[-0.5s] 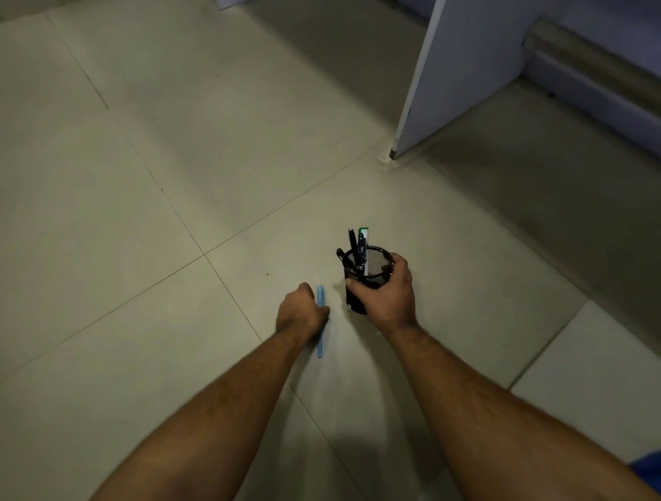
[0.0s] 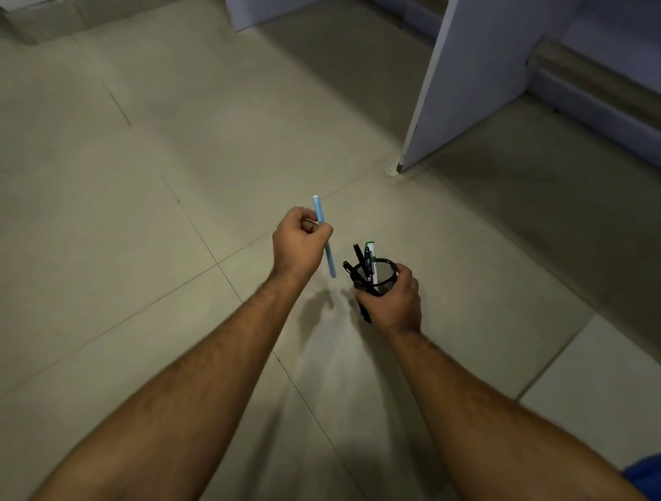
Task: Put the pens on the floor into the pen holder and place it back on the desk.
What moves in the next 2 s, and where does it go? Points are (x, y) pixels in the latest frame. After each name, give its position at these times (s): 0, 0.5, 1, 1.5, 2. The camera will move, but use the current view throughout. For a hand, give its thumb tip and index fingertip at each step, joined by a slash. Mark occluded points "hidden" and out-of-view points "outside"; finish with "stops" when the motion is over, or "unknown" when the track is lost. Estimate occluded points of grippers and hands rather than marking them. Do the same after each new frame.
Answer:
black mesh pen holder with pens: (375, 287) (371, 274) (329, 137) hidden hidden
light blue pen: (324, 237) (356, 253) (321, 142) hidden hidden
left hand: (325, 227)/(321, 222) (363, 256)/(362, 245) (233, 111)/(244, 102) unknown
right hand: (355, 289)/(393, 267) (350, 281)/(385, 254) (294, 150)/(351, 105) unknown

